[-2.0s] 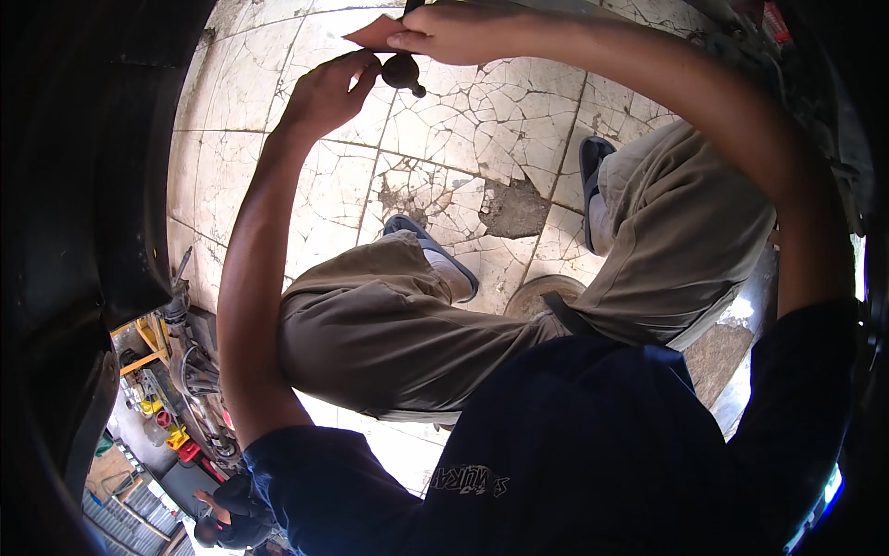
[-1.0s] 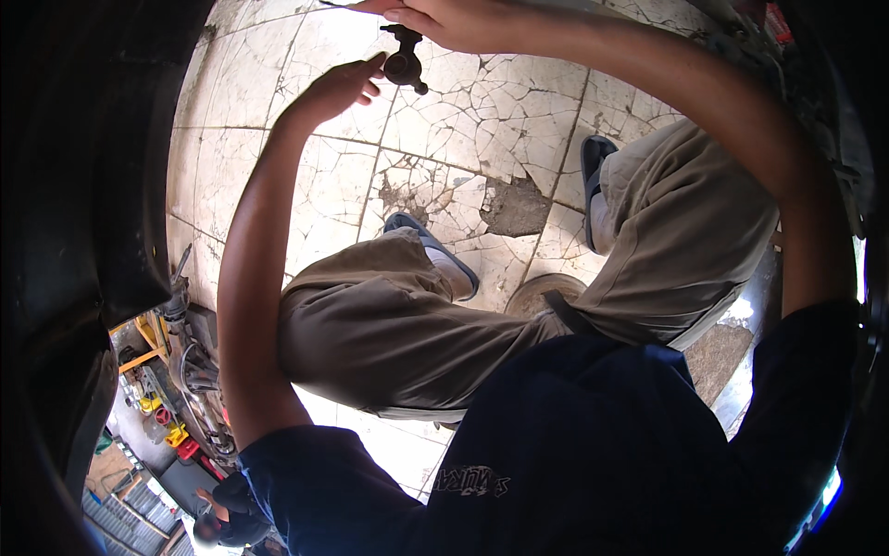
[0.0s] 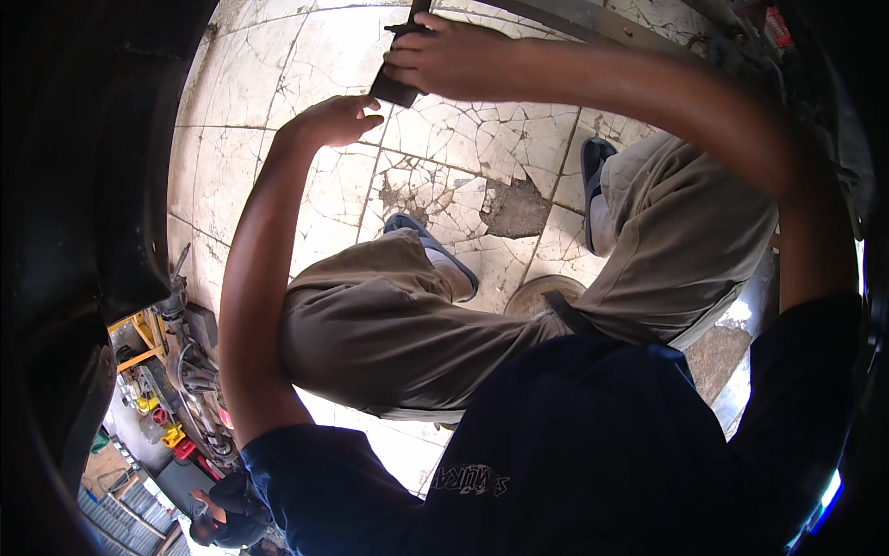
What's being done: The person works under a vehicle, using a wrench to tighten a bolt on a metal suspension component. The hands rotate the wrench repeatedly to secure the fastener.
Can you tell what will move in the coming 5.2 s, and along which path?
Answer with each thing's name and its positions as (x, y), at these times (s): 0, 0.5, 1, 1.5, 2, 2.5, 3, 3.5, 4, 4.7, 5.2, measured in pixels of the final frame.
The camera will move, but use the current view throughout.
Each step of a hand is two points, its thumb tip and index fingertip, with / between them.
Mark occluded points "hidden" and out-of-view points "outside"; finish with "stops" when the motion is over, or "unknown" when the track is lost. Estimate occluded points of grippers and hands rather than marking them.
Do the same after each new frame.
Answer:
reddish-brown sandpaper sheet: (394, 86) (399, 70) (389, 67) (392, 74) (385, 79) (399, 71) (408, 79) (407, 80) (412, 8) (439, 14) (440, 6)
left hand: (383, 117)/(375, 106) (385, 115)/(378, 103) (384, 116)/(377, 105) (383, 119)/(376, 108) (353, 110)/(343, 100) (389, 98)/(381, 93) (389, 75)/(387, 65) (352, 50)/(360, 32) (421, 99)/(419, 67) (460, 77)/(433, 73) (456, 83)/(427, 81)
right hand: (434, 82)/(399, 70) (440, 75)/(429, 59) (431, 71)/(415, 55) (428, 77)/(396, 75) (424, 98)/(405, 94) (418, 95)/(411, 93) (424, 88)/(421, 86) (430, 99)/(424, 97) (454, 0)/(393, 2) (476, 14)/(431, 8) (461, 24)/(419, 24)

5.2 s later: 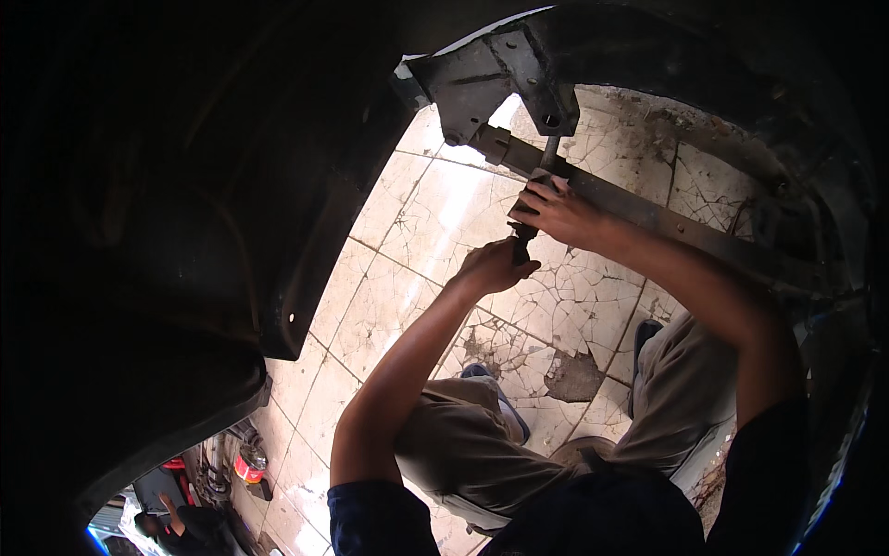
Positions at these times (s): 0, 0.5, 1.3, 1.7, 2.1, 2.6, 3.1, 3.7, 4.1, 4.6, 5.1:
reddish-brown sandpaper sheet: (532, 199) (540, 184) (537, 186) (538, 192) (533, 191) (537, 189) (537, 189) (522, 217) (521, 206) (498, 230) (513, 239)
left hand: (535, 266)/(514, 259) (540, 262)/(520, 253) (530, 271)/(510, 259) (531, 269)/(512, 256) (532, 264)/(520, 253) (537, 259)/(517, 250) (537, 259)/(523, 259) (529, 276)/(515, 264) (522, 282)/(514, 270) (524, 279)/(524, 272) (486, 293)/(482, 270)
right hand: (545, 217)/(516, 211) (542, 216)/(519, 212) (541, 213)/(518, 209) (538, 220)/(518, 214) (544, 220)/(518, 216) (548, 216)/(521, 213) (549, 215)/(519, 212) (542, 221)/(509, 218) (542, 217)/(508, 214) (524, 248)/(494, 248) (541, 253)/(504, 260)

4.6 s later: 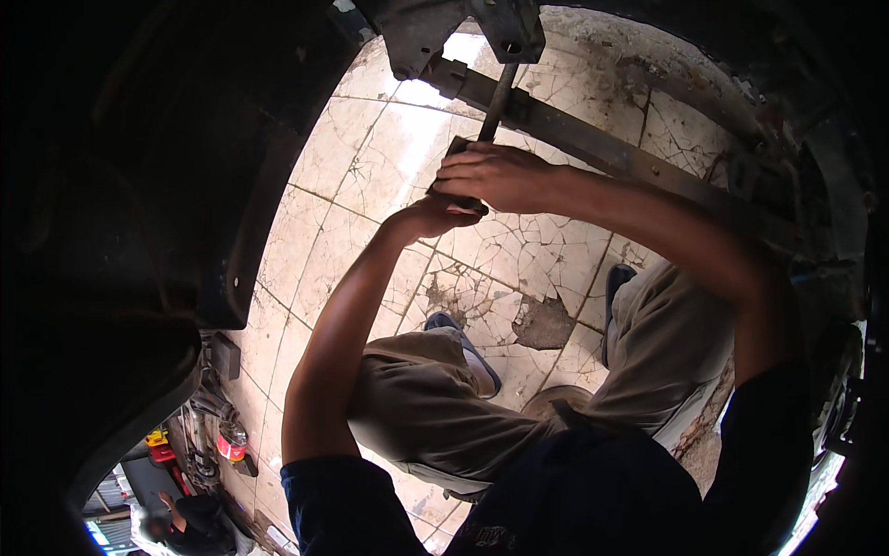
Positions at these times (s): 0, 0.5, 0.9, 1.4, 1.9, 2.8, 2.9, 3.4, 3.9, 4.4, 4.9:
reddish-brown sandpaper sheet: (453, 164) (470, 174) (487, 154) (494, 142) (468, 157) (493, 133) (483, 145) (460, 193) (468, 180) (457, 180) (459, 176)
left hand: (483, 218)/(483, 211) (442, 234)/(438, 210) (463, 229)/(451, 206) (424, 208)/(412, 191) (464, 219)/(449, 185) (498, 193)/(497, 199) (493, 193)/(499, 201) (498, 197)/(483, 176) (509, 202)/(492, 178) stops
right hand: (482, 183)/(449, 184) (501, 189)/(460, 196) (522, 152)/(482, 154) (528, 148)/(487, 138) (505, 154)/(469, 150) (516, 142)/(489, 129) (510, 153)/(483, 141) (488, 213)/(460, 212) (482, 211)/(470, 208) (471, 213)/(473, 210) (470, 217)/(476, 215)

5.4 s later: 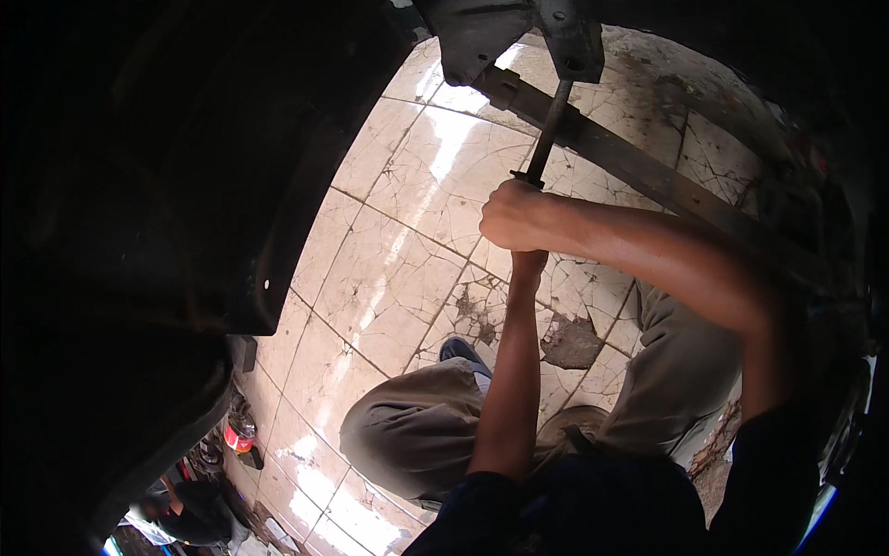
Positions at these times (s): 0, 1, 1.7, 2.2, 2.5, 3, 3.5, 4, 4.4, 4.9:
reddish-brown sandpaper sheet: (501, 204) (510, 229) (489, 249) hidden hidden hidden hidden hidden hidden hidden
left hand: (547, 219)/(532, 204) (549, 219)/(556, 225) (548, 224)/(553, 217) (547, 222)/(552, 215) (546, 213)/(556, 217) (546, 217)/(550, 215) (552, 217)/(534, 201) stops

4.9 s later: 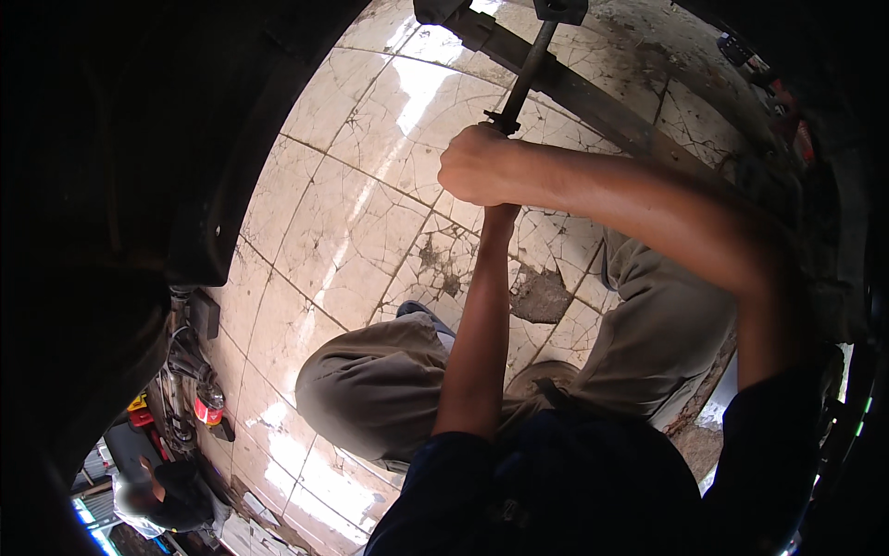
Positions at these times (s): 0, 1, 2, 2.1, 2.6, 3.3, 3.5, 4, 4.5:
left hand: (522, 160)/(506, 144) (517, 170)/(518, 161) (523, 166)/(507, 149) stops

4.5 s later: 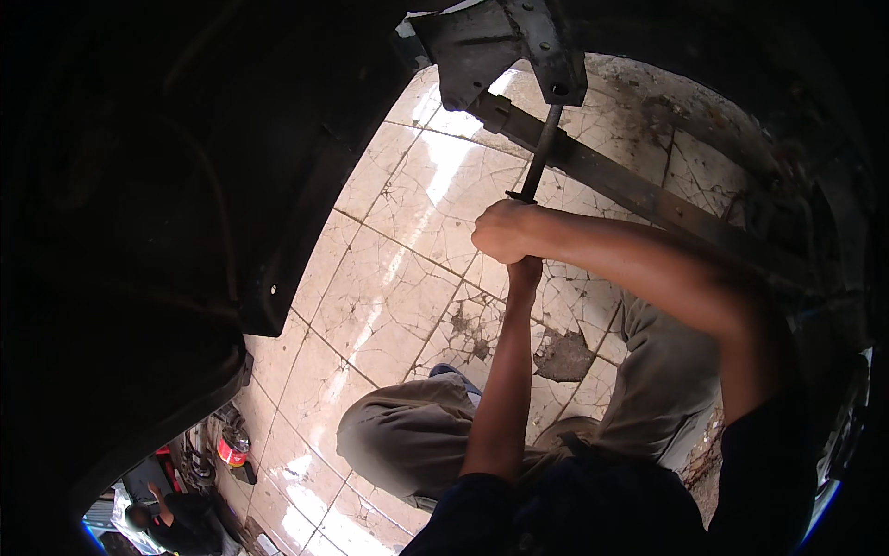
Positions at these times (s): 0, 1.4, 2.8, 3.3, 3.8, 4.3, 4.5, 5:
left hand: (542, 234)/(529, 220) (536, 239)/(541, 237) (536, 240)/(539, 237) (542, 238)/(546, 232) (544, 238)/(545, 233) (542, 237)/(544, 239) (538, 241)/(542, 241) (544, 227)/(548, 228)

